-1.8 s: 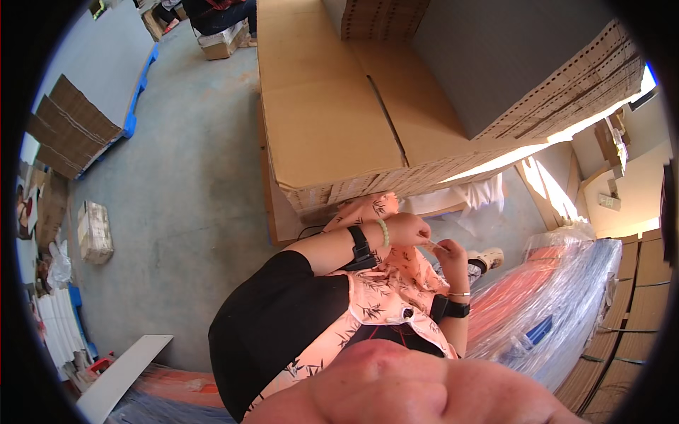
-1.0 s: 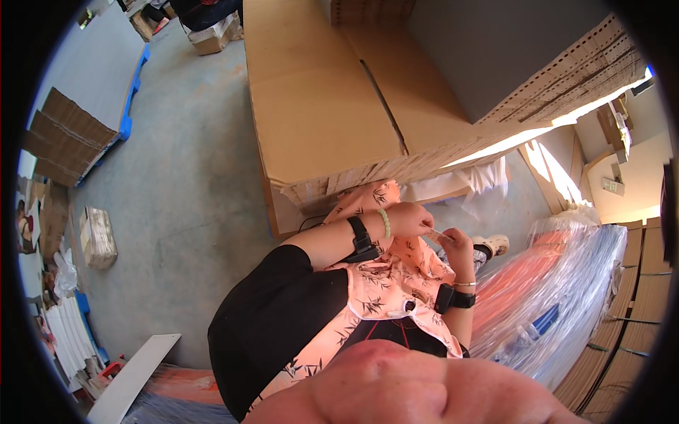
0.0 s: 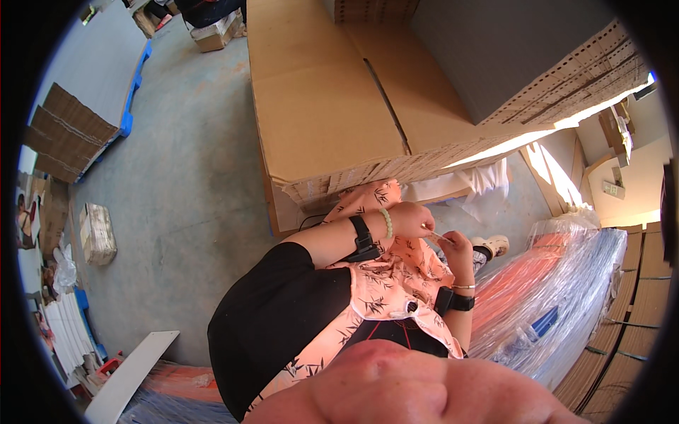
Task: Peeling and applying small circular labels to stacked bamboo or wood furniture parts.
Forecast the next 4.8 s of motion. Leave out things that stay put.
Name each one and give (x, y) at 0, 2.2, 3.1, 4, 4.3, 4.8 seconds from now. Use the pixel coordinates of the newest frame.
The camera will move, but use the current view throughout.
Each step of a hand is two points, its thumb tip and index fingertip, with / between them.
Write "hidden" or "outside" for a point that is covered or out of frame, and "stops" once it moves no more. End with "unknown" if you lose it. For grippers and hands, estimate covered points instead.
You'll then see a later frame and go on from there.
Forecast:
white sticker sheet with yellow backing: (433, 242) (450, 220) (433, 229) (432, 246) stops
left hand: (428, 234)/(428, 230) (445, 218)/(444, 215) (435, 218)/(434, 218) stops
right hand: (442, 241)/(444, 239) (462, 226)/(462, 226) (447, 223)/(449, 221) (445, 224)/(446, 221) (443, 224)/(444, 220) (442, 223)/(440, 223)

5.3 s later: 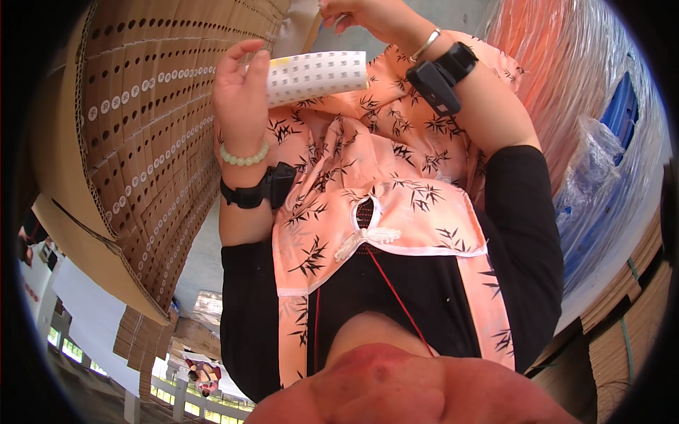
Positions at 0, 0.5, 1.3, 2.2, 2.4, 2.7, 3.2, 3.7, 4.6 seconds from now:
white sticker sheet with yellow backing: (316, 75) (297, 161) (306, 158) (316, 156) (319, 155) (320, 154) (320, 134) (317, 66) (327, 68)
small round white label: (291, 48) (271, 50) (270, 57) hidden hidden hidden hidden hidden hidden
left hand: (261, 55)/(259, 44) (206, 167)/(204, 150) (210, 151)/(209, 137) (216, 148)/(219, 133) (219, 145)/(223, 135) (220, 144)/(226, 135) (224, 125)/(228, 118) (282, 70)/(278, 58) (318, 61)/(320, 57)
right hand: (322, 4)/(324, 9) (269, 45)/(271, 48) (270, 57)/(270, 58) (284, 51)/(292, 51) (286, 55)/(291, 56) (283, 49)/(281, 55) (293, 36)/(293, 39) (337, 62)/(329, 48) (340, 46)/(337, 41)

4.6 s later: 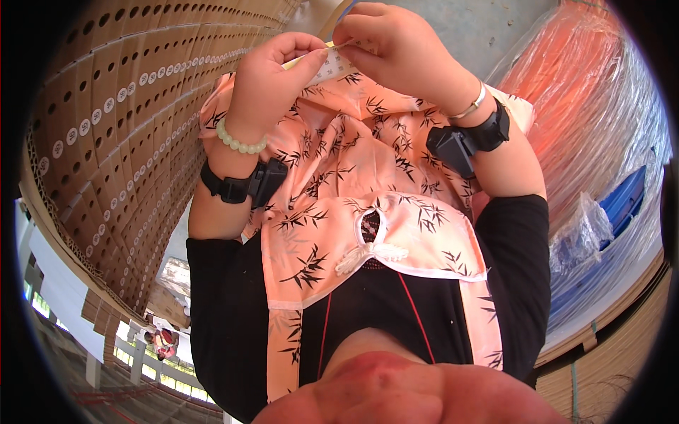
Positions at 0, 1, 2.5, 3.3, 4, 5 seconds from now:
white sticker sheet with yellow backing: (329, 66) (338, 81) (304, 119) (312, 115) (308, 122) (328, 137)
small round white label: hidden (334, 46) (289, 27) (279, 27) hidden hidden
left hand: (320, 55)/(322, 49) (325, 55)/(324, 51) (218, 115)/(221, 101) (230, 104)/(232, 91) (230, 110)/(234, 100) (251, 119)/(248, 109)
right hand: (348, 47)/(346, 40) (345, 47)/(339, 35) (287, 30)/(290, 31) (277, 29)/(279, 30) (282, 32)/(281, 32) (291, 46)/(286, 43)

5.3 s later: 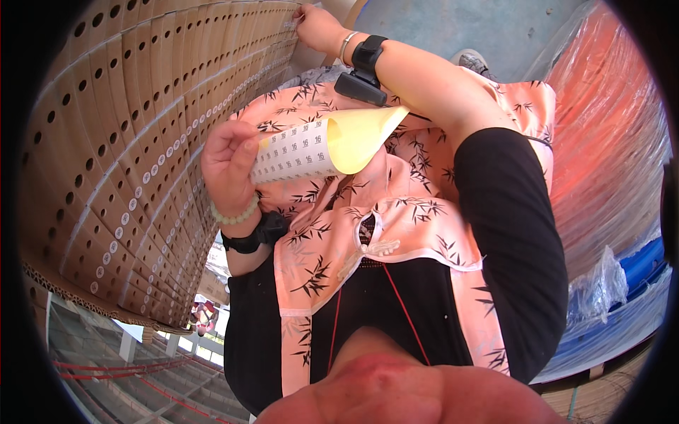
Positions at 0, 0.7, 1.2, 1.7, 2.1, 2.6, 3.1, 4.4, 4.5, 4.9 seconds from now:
white sticker sheet with yellow backing: (329, 144) (317, 74) outside (373, 17) (367, 23) (367, 22) (369, 30) stops
left hand: (250, 145)/(248, 131) (278, 71)/(277, 54) outside (358, 7)/outside (354, 7)/(352, 1) (349, 6)/(350, 2) (345, 9)/outside (346, 17)/(345, 9) stops
right hand: (297, 30)/(292, 24) (330, 67)/(331, 38) outside outside (369, 1)/outside (370, 1)/outside (365, 5)/outside (361, 4)/outside (360, 5)/outside (353, 3)/outside

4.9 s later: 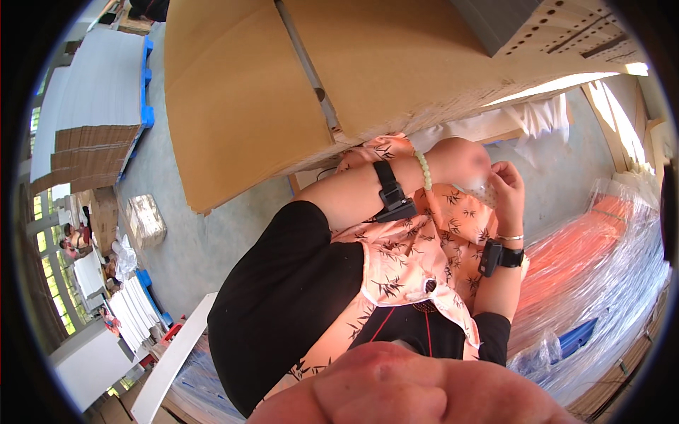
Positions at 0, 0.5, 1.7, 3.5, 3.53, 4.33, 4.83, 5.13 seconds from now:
white sticker sheet with yellow backing: (480, 191) (483, 189) (442, 217) (395, 204) (395, 204) (392, 205) (393, 204) (401, 204)
left hand: (484, 173)/(482, 168) (486, 172)/(487, 168) (422, 195)/(425, 193) (366, 168)/(364, 163) (366, 168)/(364, 163) (361, 163)/(359, 162) (364, 167)/(362, 162) (373, 167)/(372, 162)
right hand: (489, 172)/(491, 171) (495, 171)/(496, 171) (530, 137)/(527, 137) (418, 122)/(417, 124) (419, 122)/(417, 124) (419, 122)/(418, 121) (416, 120)/(412, 119) (421, 117)/(419, 116)

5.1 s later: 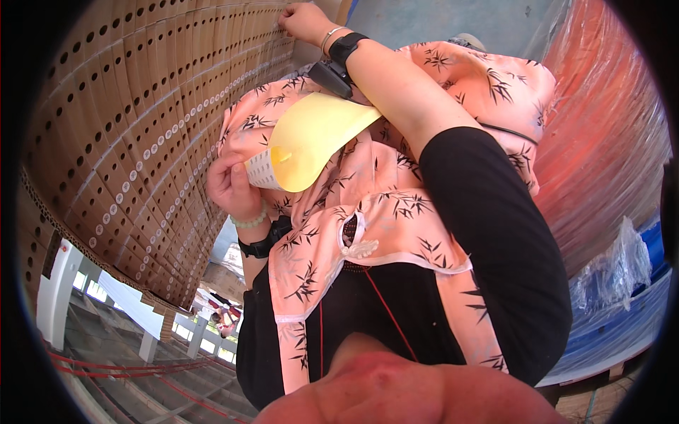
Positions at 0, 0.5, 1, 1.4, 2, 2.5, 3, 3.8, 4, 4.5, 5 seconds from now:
white sticker sheet with yellow backing: (306, 142) (287, 99) (294, 106) (315, 98) (317, 105) (320, 104) (314, 102) (317, 100) (320, 98) (329, 97) (344, 122)
small round white label: hidden hidden hidden hidden hidden hidden hidden hidden (266, 36) (277, 21) (279, 20)
left hand: (236, 165)/(235, 159) (213, 117)/(204, 108) (244, 57)/(231, 54) (274, 47)/(267, 42) (279, 43)/(281, 36) (276, 40)/(280, 36) (272, 40)/(281, 36) (273, 46)/(272, 37) (265, 44)/(270, 37) (270, 45)/(276, 36) (344, 109)/(334, 105)
right hand: (277, 21)/(278, 19) (207, 67)/(217, 56) (279, 32)/(265, 18) (290, 27)/(282, 19) (286, 30)/(272, 30) (290, 26)/(282, 20) (278, 35)/(272, 32) (274, 42)/(270, 33) (273, 38)/(274, 30) (282, 20)/(288, 21) (274, 20)/(279, 20)

